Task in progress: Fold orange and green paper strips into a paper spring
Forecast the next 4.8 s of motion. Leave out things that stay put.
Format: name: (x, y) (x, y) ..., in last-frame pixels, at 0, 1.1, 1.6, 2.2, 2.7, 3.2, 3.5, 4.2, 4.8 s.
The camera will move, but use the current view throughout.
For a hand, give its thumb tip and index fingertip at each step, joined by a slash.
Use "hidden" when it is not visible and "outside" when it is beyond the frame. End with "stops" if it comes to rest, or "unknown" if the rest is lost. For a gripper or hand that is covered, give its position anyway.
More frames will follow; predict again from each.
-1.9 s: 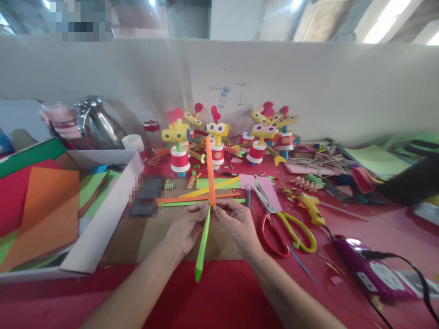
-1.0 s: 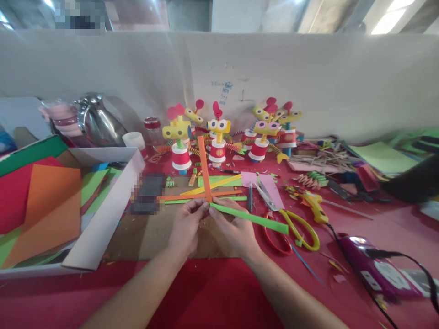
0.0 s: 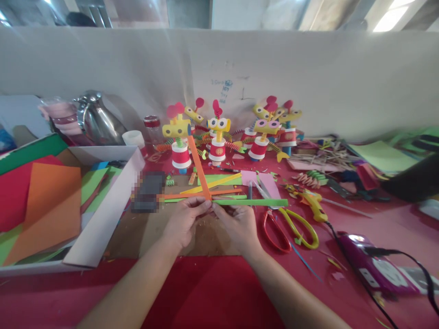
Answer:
left hand: (215, 202)/(211, 203) (212, 212)/(206, 209) (215, 205)/(212, 202) (216, 204)/(215, 201) (214, 201)/(213, 205) stops
right hand: (213, 204)/(210, 200) (212, 214)/(208, 207) (214, 206)/(210, 201) stops

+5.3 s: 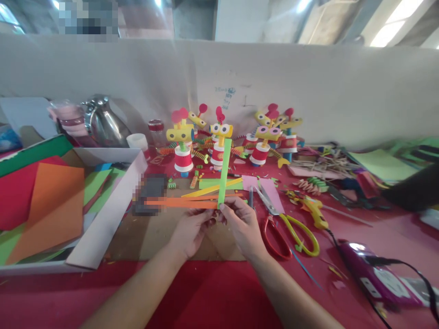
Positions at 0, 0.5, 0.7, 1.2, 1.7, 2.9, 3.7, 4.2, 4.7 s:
joined orange and green paper strips: (220, 204) (217, 204) (217, 206) (215, 203) (215, 202) (210, 203) (210, 203) (203, 199) (212, 204)
left hand: (217, 208)/(215, 206) (216, 209)/(215, 211) (218, 208)/(216, 208) (214, 204)/(213, 203) (214, 205)/(211, 202) (215, 204)/(213, 201) (214, 205)/(208, 203) (209, 201)/(203, 201) (215, 206)/(213, 203)
right hand: (220, 205)/(218, 206) (218, 207)/(216, 208) (217, 209)/(215, 208) (216, 210)/(213, 203) (218, 206)/(217, 204) (217, 205)/(215, 206) (226, 200)/(225, 199) (270, 183)/(271, 187) (216, 206)/(213, 200)

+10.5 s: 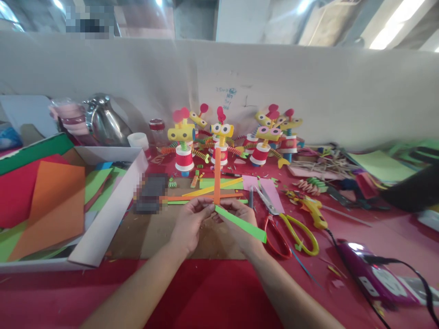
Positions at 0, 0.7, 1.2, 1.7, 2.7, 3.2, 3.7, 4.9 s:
joined orange and green paper strips: (217, 206) (214, 202) (213, 204) (208, 202) (188, 202) (197, 206) (203, 204) (202, 206)
left hand: (217, 205)/(212, 202) (214, 203)/(210, 196) (217, 206)/(217, 205) (214, 204)/(210, 205) (193, 205)/(191, 203) (200, 210)/(198, 205) (204, 210)/(203, 204) (200, 208)/(197, 204)
right hand: (214, 209)/(216, 205) (217, 204)/(212, 204) (215, 208)/(212, 203) (216, 214)/(218, 216) (191, 212)/(193, 210) (201, 210)/(198, 211) (206, 207)/(204, 212) (205, 211)/(201, 209)

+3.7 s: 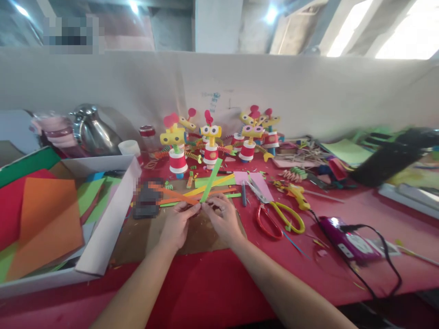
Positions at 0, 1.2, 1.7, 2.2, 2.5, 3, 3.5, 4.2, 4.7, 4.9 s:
left hand: (203, 205)/(201, 200) (199, 204)/(196, 202) (203, 203)/(200, 200) (202, 204)/(198, 198) (201, 203)/(198, 198) (203, 207)/(202, 200) (204, 205)/(204, 203) (197, 203)/(192, 205) (199, 204)/(195, 204) (200, 203)/(200, 203)
right hand: (205, 203)/(203, 208) (204, 206)/(200, 205) (206, 200)/(203, 204) (204, 202)/(201, 201) (203, 203)/(199, 197) (205, 203)/(202, 203) (205, 204)/(204, 203) (198, 211)/(196, 201) (200, 210)/(197, 205) (201, 207)/(199, 204)

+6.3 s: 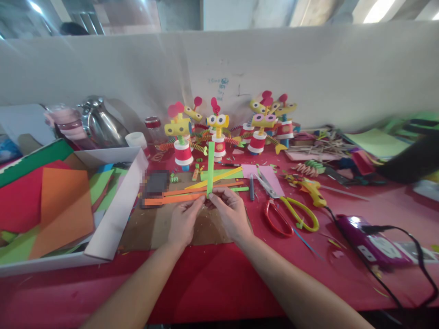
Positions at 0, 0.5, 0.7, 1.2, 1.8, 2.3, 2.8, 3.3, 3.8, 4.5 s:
joined orange and green paper strips: (209, 195) (210, 194) (209, 194) (207, 196) (205, 193) (202, 195) (200, 203) (200, 202) (204, 194) (203, 195)
left hand: (206, 196)/(211, 200) (208, 200)/(209, 195) (206, 198)/(203, 196) (207, 199)/(206, 196) (204, 195)/(203, 193) (206, 199)/(204, 198) (203, 208)/(202, 202) (203, 206)/(199, 200) (203, 197)/(203, 196) (206, 197)/(207, 195)
right hand: (210, 195)/(210, 194) (209, 194)/(212, 194) (209, 194)/(212, 194) (207, 198)/(208, 196) (206, 197)/(205, 192) (206, 200)/(203, 197) (204, 208)/(200, 204) (204, 204)/(199, 199) (204, 199)/(201, 201) (217, 186)/(218, 195)

